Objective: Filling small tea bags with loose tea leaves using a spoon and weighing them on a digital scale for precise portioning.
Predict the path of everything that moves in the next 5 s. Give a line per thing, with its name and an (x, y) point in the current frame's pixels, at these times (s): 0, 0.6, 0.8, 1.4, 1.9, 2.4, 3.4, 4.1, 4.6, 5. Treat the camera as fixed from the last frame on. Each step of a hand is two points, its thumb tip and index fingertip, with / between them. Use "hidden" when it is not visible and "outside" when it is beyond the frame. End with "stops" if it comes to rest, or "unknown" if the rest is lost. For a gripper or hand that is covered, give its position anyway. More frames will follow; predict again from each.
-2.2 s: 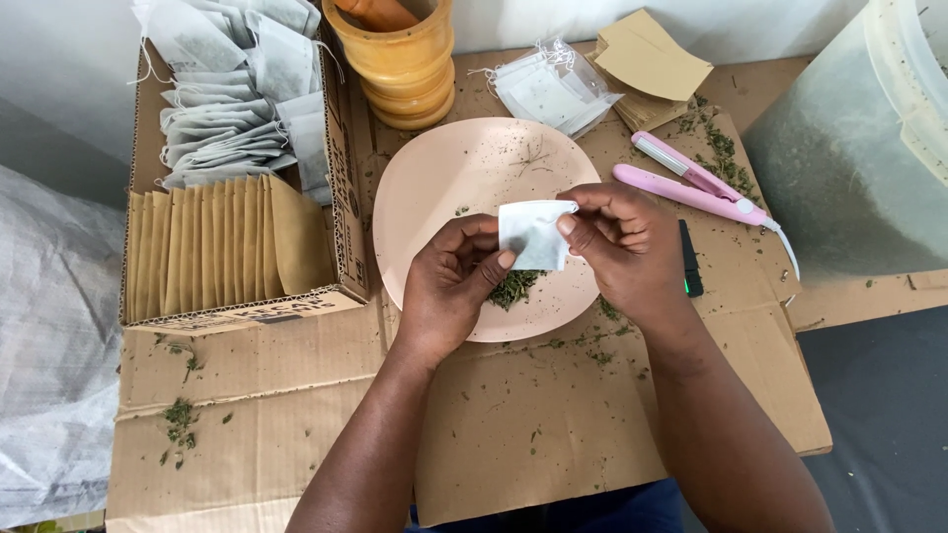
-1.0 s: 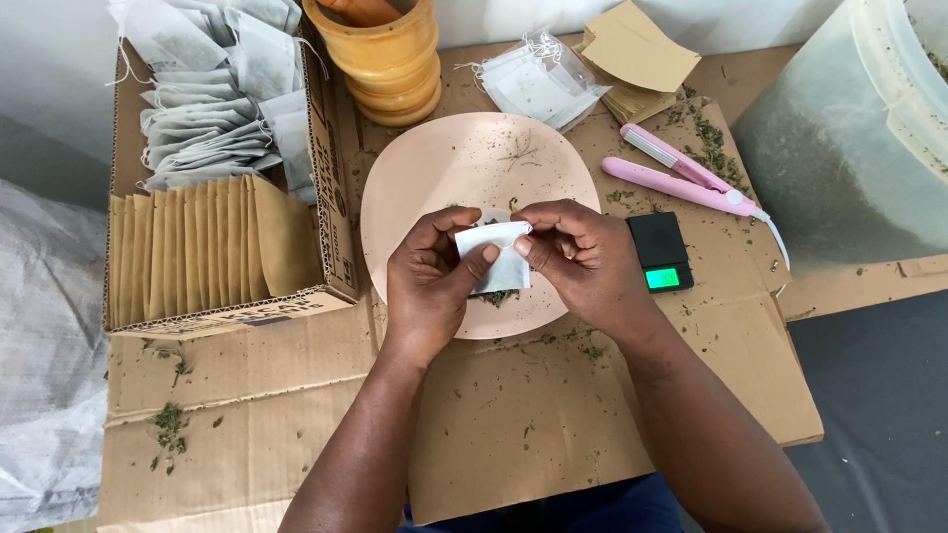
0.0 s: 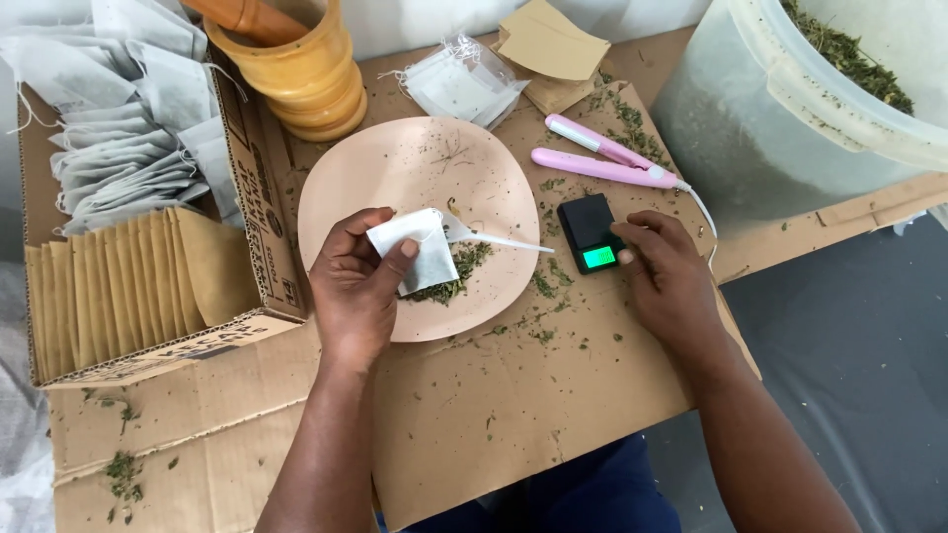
white drawstring tea bag: (418, 250) (418, 250) (417, 251) (418, 251) (418, 250) (417, 250) (441, 261) (558, 225) (594, 209) (591, 209)
left hand: (414, 243)/(385, 212) (415, 245)/(386, 215) (414, 244)/(387, 213) (414, 245)/(385, 215) (414, 245)/(385, 214) (415, 247)/(388, 216) (441, 256)/(416, 221) (422, 250)/(410, 218) stops
right hand: (628, 247)/(614, 226) (639, 246)/(605, 221) (640, 246)/(604, 223) (641, 243)/(607, 223) (653, 240)/(620, 244) (651, 238)/(618, 245) (471, 260)/(475, 219) (574, 206)/(588, 162) (606, 193)/(620, 159) (607, 192)/(615, 168)

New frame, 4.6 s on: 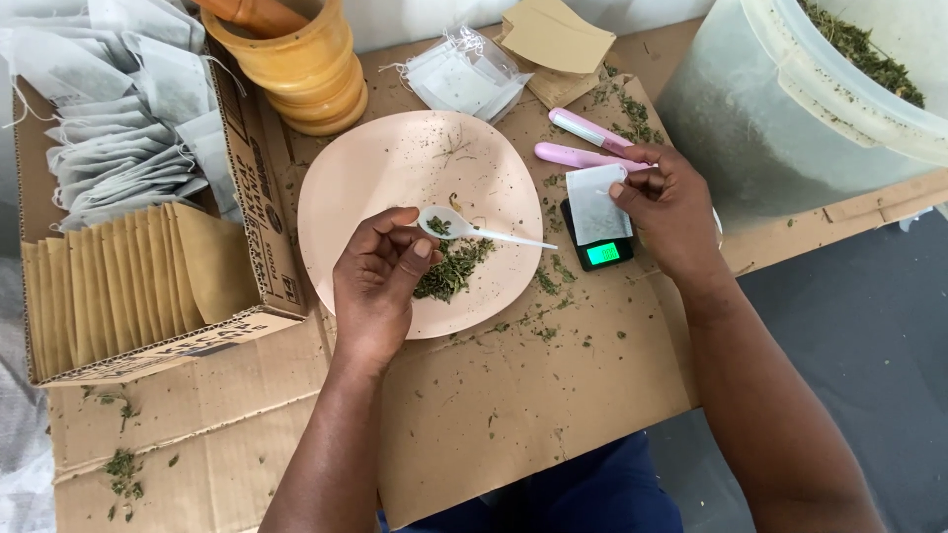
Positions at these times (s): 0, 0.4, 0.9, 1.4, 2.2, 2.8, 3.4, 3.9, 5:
right hand: (612, 188)/(625, 153) (612, 187)/(620, 163) (636, 177)/(639, 159) (649, 176)/(645, 161) (648, 176)/(644, 160) (649, 176)/(645, 161) (648, 176)/(645, 162) (646, 175)/(643, 161) (619, 172)/(629, 149)

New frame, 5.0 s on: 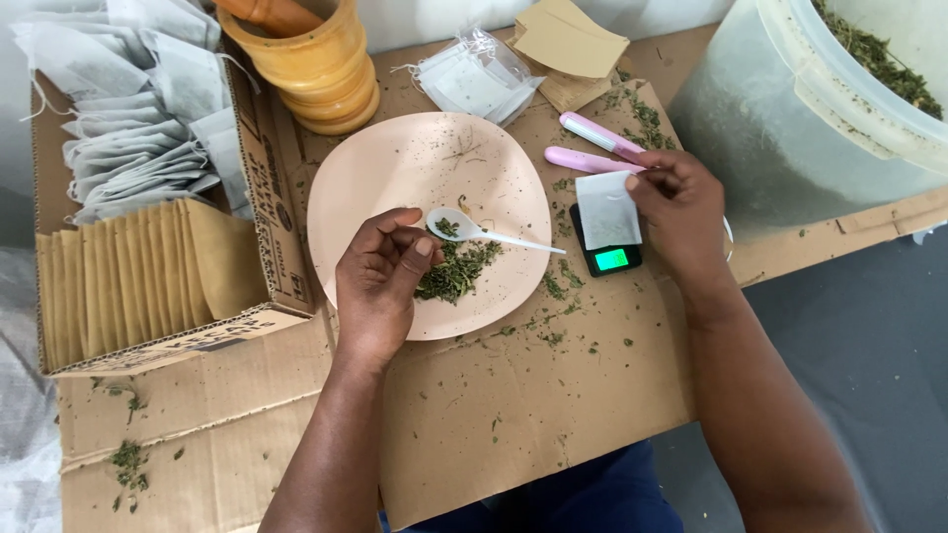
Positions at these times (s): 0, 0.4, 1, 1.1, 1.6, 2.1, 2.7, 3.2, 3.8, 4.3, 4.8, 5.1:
white drawstring tea bag: (607, 210) (575, 182) (389, 224) (377, 223) (380, 232) (378, 231) (392, 240) (435, 261) (425, 253) (430, 263) stops
white plastic spoon: (495, 237) (495, 237) (495, 237) (495, 237) (496, 233) (501, 233) (508, 193) (522, 238) (528, 213) (503, 248) (519, 233) (517, 227)
left hand: (425, 245)/(417, 216) (420, 243)/(402, 208) (374, 225)/(368, 215) (358, 221)/(357, 213) (352, 219)/(356, 210) (348, 219)/(349, 209) (362, 223)/(367, 231) (422, 244)/(427, 246) (406, 239)/(404, 246) (420, 246)/(418, 255) (446, 267)/(431, 232) (443, 266)/(432, 232)
right hand: (630, 177)/(640, 154) (610, 164)/(626, 138) (458, 203)/(462, 181) (473, 220)/(479, 198) (501, 243)/(493, 235) (502, 244)/(497, 232) (496, 199)/(495, 189) (449, 246)/(448, 215) (466, 228)/(464, 198) (446, 256)/(440, 220) (445, 252)/(456, 217) (439, 256)/(451, 221)

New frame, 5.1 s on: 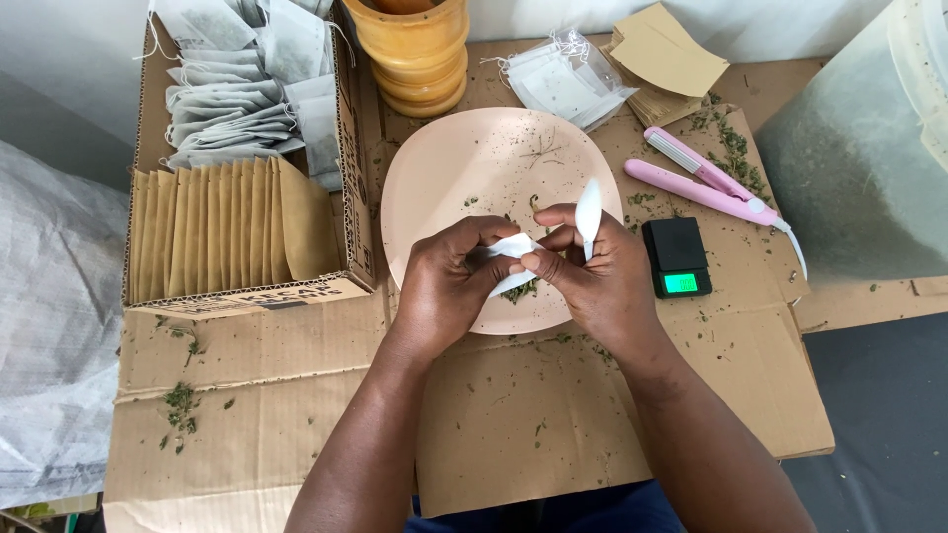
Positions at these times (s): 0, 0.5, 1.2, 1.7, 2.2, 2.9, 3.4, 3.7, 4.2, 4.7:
white drawstring tea bag: (510, 259) (492, 248) (486, 247) (496, 250) (490, 245) (504, 220) (507, 214) (512, 216) stops
white plastic spoon: (588, 237) (587, 222) (564, 225) (556, 236) (562, 229) (595, 211) (597, 211) (597, 215) (594, 217) (599, 210)
left hand: (524, 264)/(519, 228) (492, 237)/(484, 215) (488, 237)/(483, 210) (498, 246)/(496, 220) (488, 231)/(483, 210) (495, 248)/(474, 191) (498, 242)/(474, 187) (498, 241)/(479, 193) (496, 243)/(482, 203) (487, 239)/(476, 207)
right hand: (519, 253)/(537, 221) (565, 235)/(572, 208) (570, 237)/(561, 217) (559, 247)/(553, 225) (571, 229)/(597, 177) (629, 196)/(631, 195) (625, 203)/(629, 199) (625, 205)/(631, 204) (619, 201)/(621, 201) (632, 188)/(631, 189)

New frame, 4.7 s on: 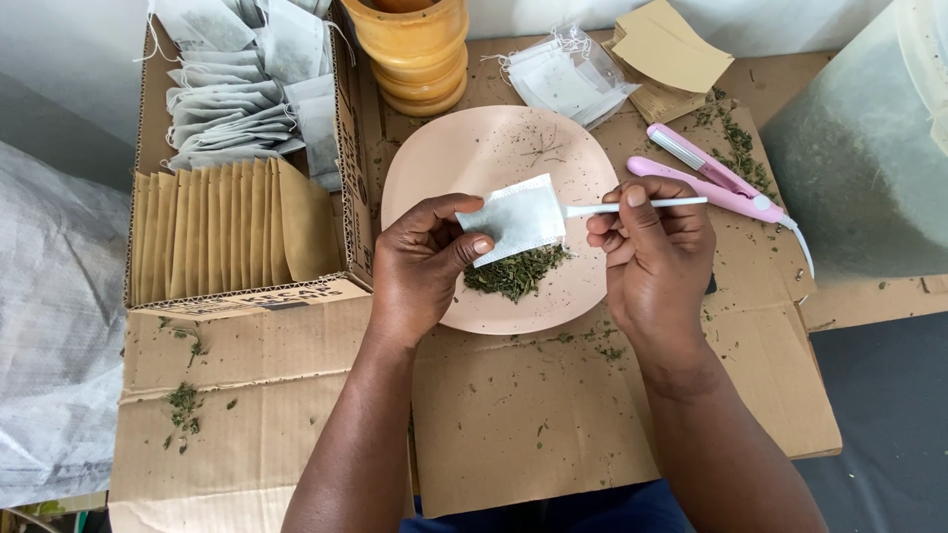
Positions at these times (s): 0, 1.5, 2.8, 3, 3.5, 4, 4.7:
white drawstring tea bag: (512, 219) (506, 215) (476, 191) (450, 181) (417, 180) (424, 191) (480, 212)
white plastic spoon: (598, 209) (595, 204) (619, 187) (608, 190) (567, 219) (528, 245) (528, 245)
left hand: (486, 239)/(474, 207) (481, 235)/(469, 201) (464, 220)/(439, 173) (439, 209)/(419, 170) (411, 199)/(404, 177) (393, 195)/(402, 182) (455, 210)/(472, 192)
right hand: (632, 186)/(631, 188) (635, 182)/(635, 187) (674, 167)/(669, 173) (658, 169)/(657, 177) (620, 202)/(620, 208) (613, 244)/(616, 231) (512, 211)/(515, 204)

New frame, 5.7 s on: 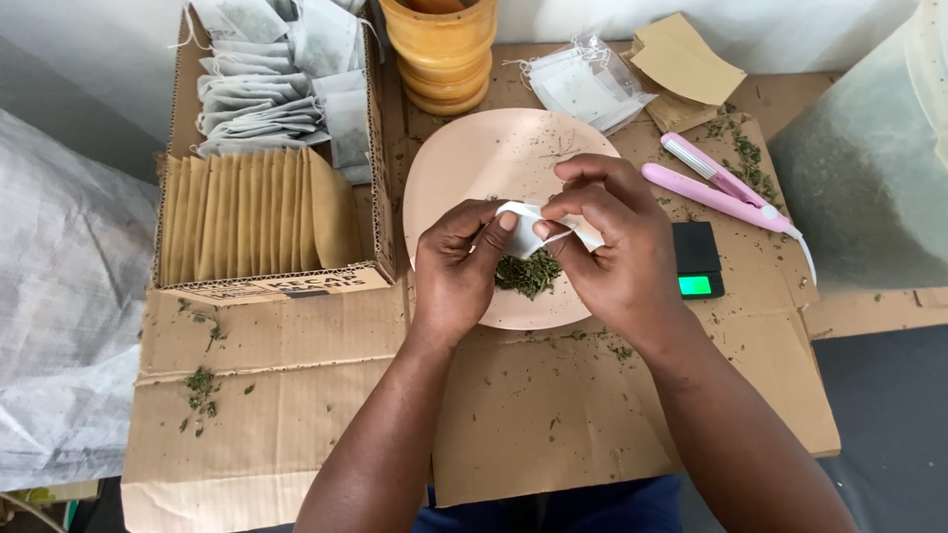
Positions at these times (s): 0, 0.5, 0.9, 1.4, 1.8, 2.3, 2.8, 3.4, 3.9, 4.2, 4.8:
left hand: (512, 215)/(521, 207) (519, 217)/(525, 209) (518, 223)/(518, 220) (522, 225)/(527, 223) (514, 221)/(520, 215) (514, 217)/(519, 212) (526, 222)/(530, 222) (519, 223)/(524, 213) (530, 235)/(527, 217) (518, 229)/(518, 216) (515, 222)/(510, 193)
right hand: (542, 215)/(550, 208) (541, 219)/(550, 217) (536, 218)/(545, 220) (526, 225)/(546, 225) (534, 219)/(539, 217) (525, 228)/(533, 221) (521, 236)/(550, 236) (536, 221)/(534, 220) (537, 223)/(533, 218) (536, 218)/(523, 214) (561, 211)/(559, 194)

